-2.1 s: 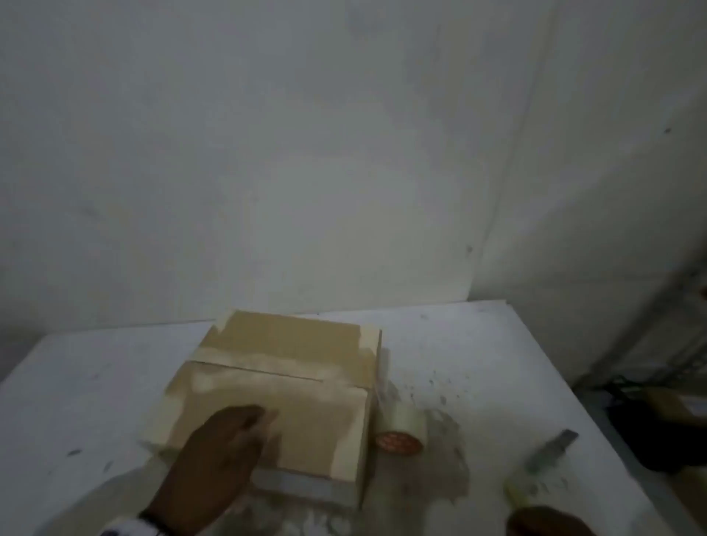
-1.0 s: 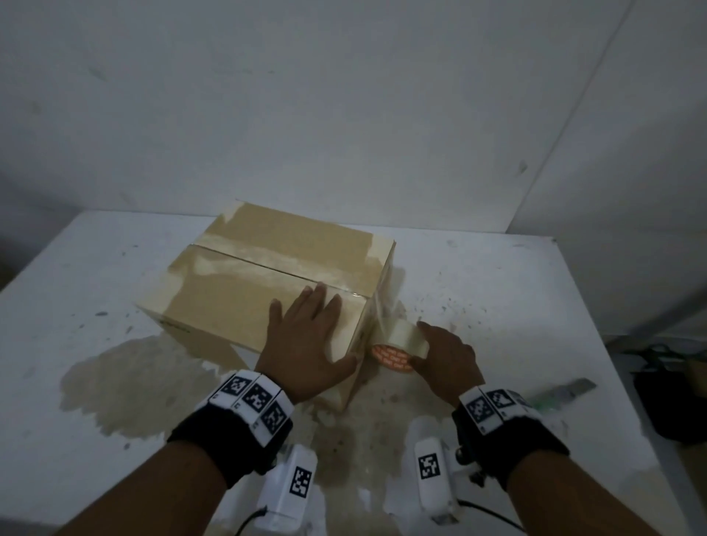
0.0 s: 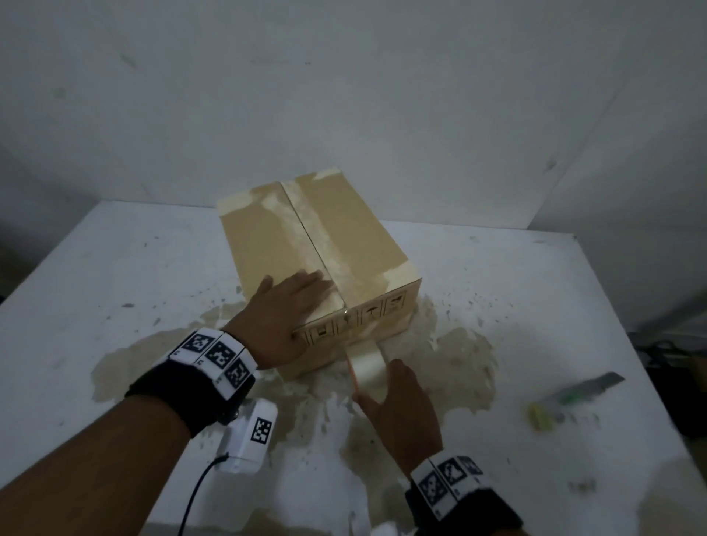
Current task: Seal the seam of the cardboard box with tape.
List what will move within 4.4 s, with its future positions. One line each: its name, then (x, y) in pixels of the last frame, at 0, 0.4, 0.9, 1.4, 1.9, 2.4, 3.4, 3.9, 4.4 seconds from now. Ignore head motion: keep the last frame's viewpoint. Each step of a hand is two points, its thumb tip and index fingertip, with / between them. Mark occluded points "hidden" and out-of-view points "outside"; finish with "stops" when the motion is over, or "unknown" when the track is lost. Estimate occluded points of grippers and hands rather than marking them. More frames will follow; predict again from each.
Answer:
roll of clear tape: (368, 370) (366, 369) (372, 372) (372, 372) (372, 372) (372, 373) (378, 384) stops
utility knife: (572, 399) (572, 399) (572, 399) (580, 391) (550, 359) (457, 378) (433, 357) (429, 356) (425, 353)
left hand: (308, 335)/(329, 278) (322, 333)/(324, 284) (343, 298)/(344, 278) (340, 298)/(342, 276) (341, 298)/(339, 261) (360, 364)/(348, 388) (375, 351)/(373, 374) (375, 361)/(364, 380) (377, 360)/(367, 379)
right hand: (353, 389)/(380, 365) (354, 387)/(380, 367) (453, 362)/(459, 364) (532, 384)/(565, 395) (530, 378)/(548, 369) (448, 377)/(449, 356) (414, 362)/(396, 345) (406, 359)/(391, 343) (404, 358)/(393, 349)

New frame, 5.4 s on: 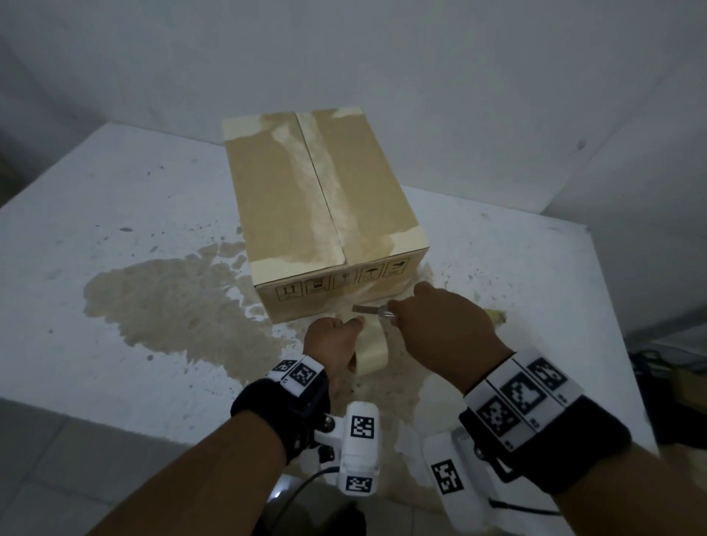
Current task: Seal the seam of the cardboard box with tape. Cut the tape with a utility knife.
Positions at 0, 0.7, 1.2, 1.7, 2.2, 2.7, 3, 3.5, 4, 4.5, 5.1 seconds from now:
roll of clear tape: (368, 345) (367, 340) (367, 340) (368, 339) (369, 344) (372, 345) (360, 362) (353, 359) (335, 357) (252, 232) (283, 211)
utility knife: (420, 314) (420, 309) (415, 305) (412, 298) (438, 305) (447, 306) (445, 306) (473, 347) (477, 356) hidden hidden
left hand: (367, 313)/(359, 331) (367, 310)/(361, 333) (366, 309)/(362, 331) (364, 308)/(362, 334) (367, 312)/(359, 336) (361, 306)/(360, 310) (352, 321)/(355, 325) (347, 319)/(347, 329) (349, 328)/(344, 319) (287, 208)/(280, 189) (296, 189)/(284, 173)
right hand: (395, 313)/(387, 309) (397, 309)/(382, 299) (395, 304)/(382, 295) (394, 299)/(384, 293) (420, 303)/(411, 297) (427, 303)/(417, 298) (422, 299)/(411, 295) (472, 351)/(470, 331) (470, 372)/(485, 358) (372, 276)/(384, 232) (360, 261)/(376, 237)

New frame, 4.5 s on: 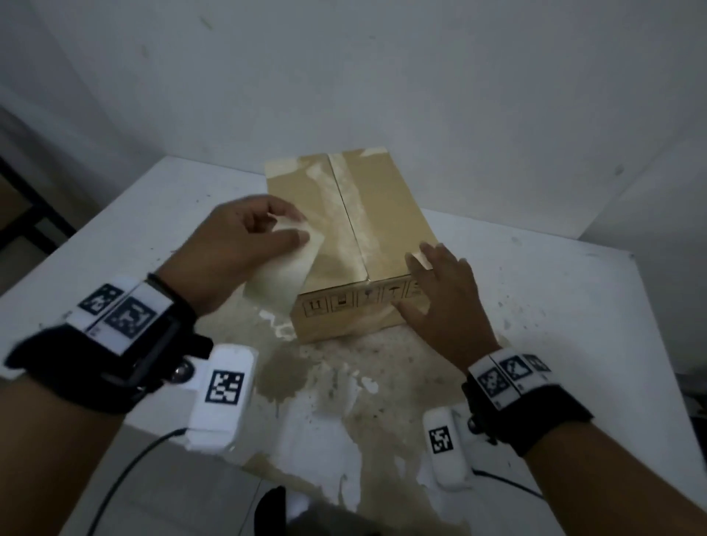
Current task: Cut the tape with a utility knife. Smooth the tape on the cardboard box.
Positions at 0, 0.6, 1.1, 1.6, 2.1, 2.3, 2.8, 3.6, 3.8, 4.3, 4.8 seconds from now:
roll of clear tape: (283, 265) (312, 242) (318, 242) (320, 245) (318, 245) (319, 245) (318, 243) (317, 247) (310, 244) (342, 240) (318, 230)
left hand: (315, 244)/(309, 226) (324, 222)/(314, 207) (331, 224)/(322, 209) (333, 226)/(324, 210) (331, 225)/(322, 211) (332, 226)/(324, 211) (331, 224)/(322, 208) (330, 227)/(321, 210) (323, 222)/(314, 208) (360, 206)/(358, 191) (339, 198)/(344, 180)
right hand: (396, 303)/(409, 261) (385, 288)/(401, 265) (375, 300)/(401, 265) (362, 306)/(401, 265) (376, 318)/(404, 265) (377, 312)/(400, 272) (364, 304)/(392, 267) (364, 289)/(398, 275) (381, 283)/(399, 263) (379, 207)/(385, 176) (341, 172)/(335, 171)

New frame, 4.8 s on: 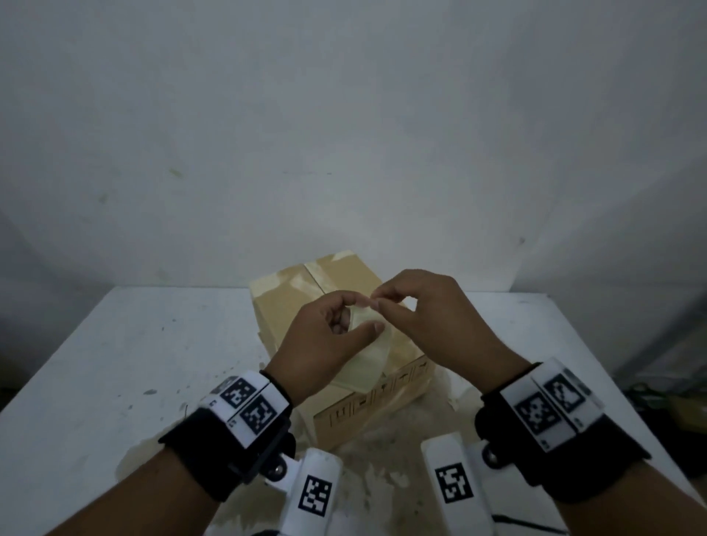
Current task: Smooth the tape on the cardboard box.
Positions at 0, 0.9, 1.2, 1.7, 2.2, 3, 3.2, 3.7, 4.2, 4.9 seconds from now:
roll of clear tape: (362, 349) (377, 338) (381, 339) (360, 363) (368, 369) (361, 368) (363, 368) (356, 366) (349, 356) (349, 355)
left hand: (376, 320)/(373, 304) (390, 332)/(377, 285) (397, 316)/(387, 276) (385, 320)/(389, 313) (389, 310)/(398, 311) (382, 308)/(389, 308) (380, 312)/(389, 306) (374, 313)/(385, 299) (372, 310)/(382, 293) (376, 313)/(384, 292)
right hand: (376, 301)/(368, 300) (384, 280)/(378, 294) (394, 270)/(389, 284) (392, 266)/(387, 279) (393, 265)/(392, 259) (376, 316)/(379, 279) (399, 287)/(392, 265) (388, 289)/(385, 270) (386, 281)/(379, 272) (381, 286)/(377, 286)

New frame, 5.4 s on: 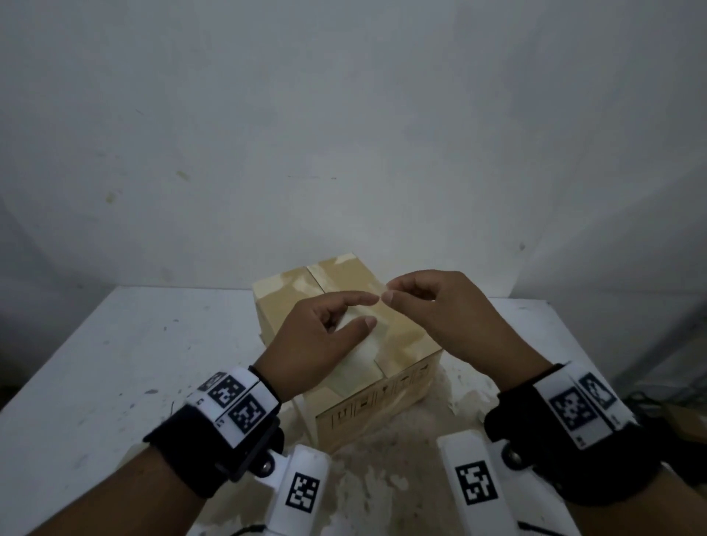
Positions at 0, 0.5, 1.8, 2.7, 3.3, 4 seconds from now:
roll of clear tape: (353, 354) (355, 353) (356, 358) (367, 351) (375, 329) (372, 317)
left hand: (381, 314)/(389, 298) (374, 318)/(386, 304) (375, 322)/(386, 307) (378, 321)/(378, 291) (378, 318)/(374, 273) (339, 273)/(352, 280)
right hand: (385, 289)/(381, 286) (388, 291)/(389, 288) (387, 293)/(381, 292) (393, 287)/(388, 297) (393, 295)/(400, 285) (395, 319)/(390, 290)

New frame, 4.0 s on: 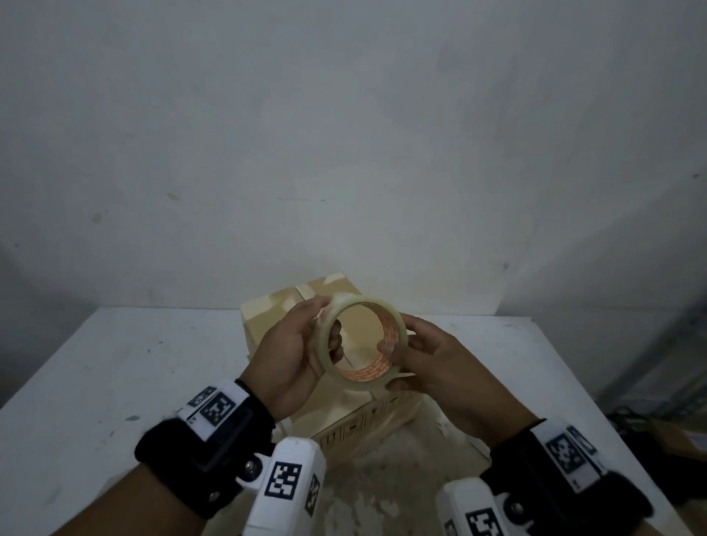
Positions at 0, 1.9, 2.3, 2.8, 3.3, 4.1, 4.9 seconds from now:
cardboard box: (331, 367) (322, 340) (335, 323) (343, 315) stops
roll of clear tape: (360, 340) (448, 361) (453, 349) (470, 347) (444, 348) stops
utility knife: hidden hidden (490, 414) (490, 414) (490, 414) (490, 414) (517, 447)
left hand: (327, 297)/(340, 304) (362, 392)/(336, 342) (376, 358)/(356, 322) (382, 342)/(369, 314) stops
right hand: (382, 343)/(377, 314) (464, 373)/(457, 363) (467, 352)/(457, 349) (482, 349)/(478, 351) (459, 349)/(464, 359) (470, 350)/(466, 358) (522, 488)/(525, 477)

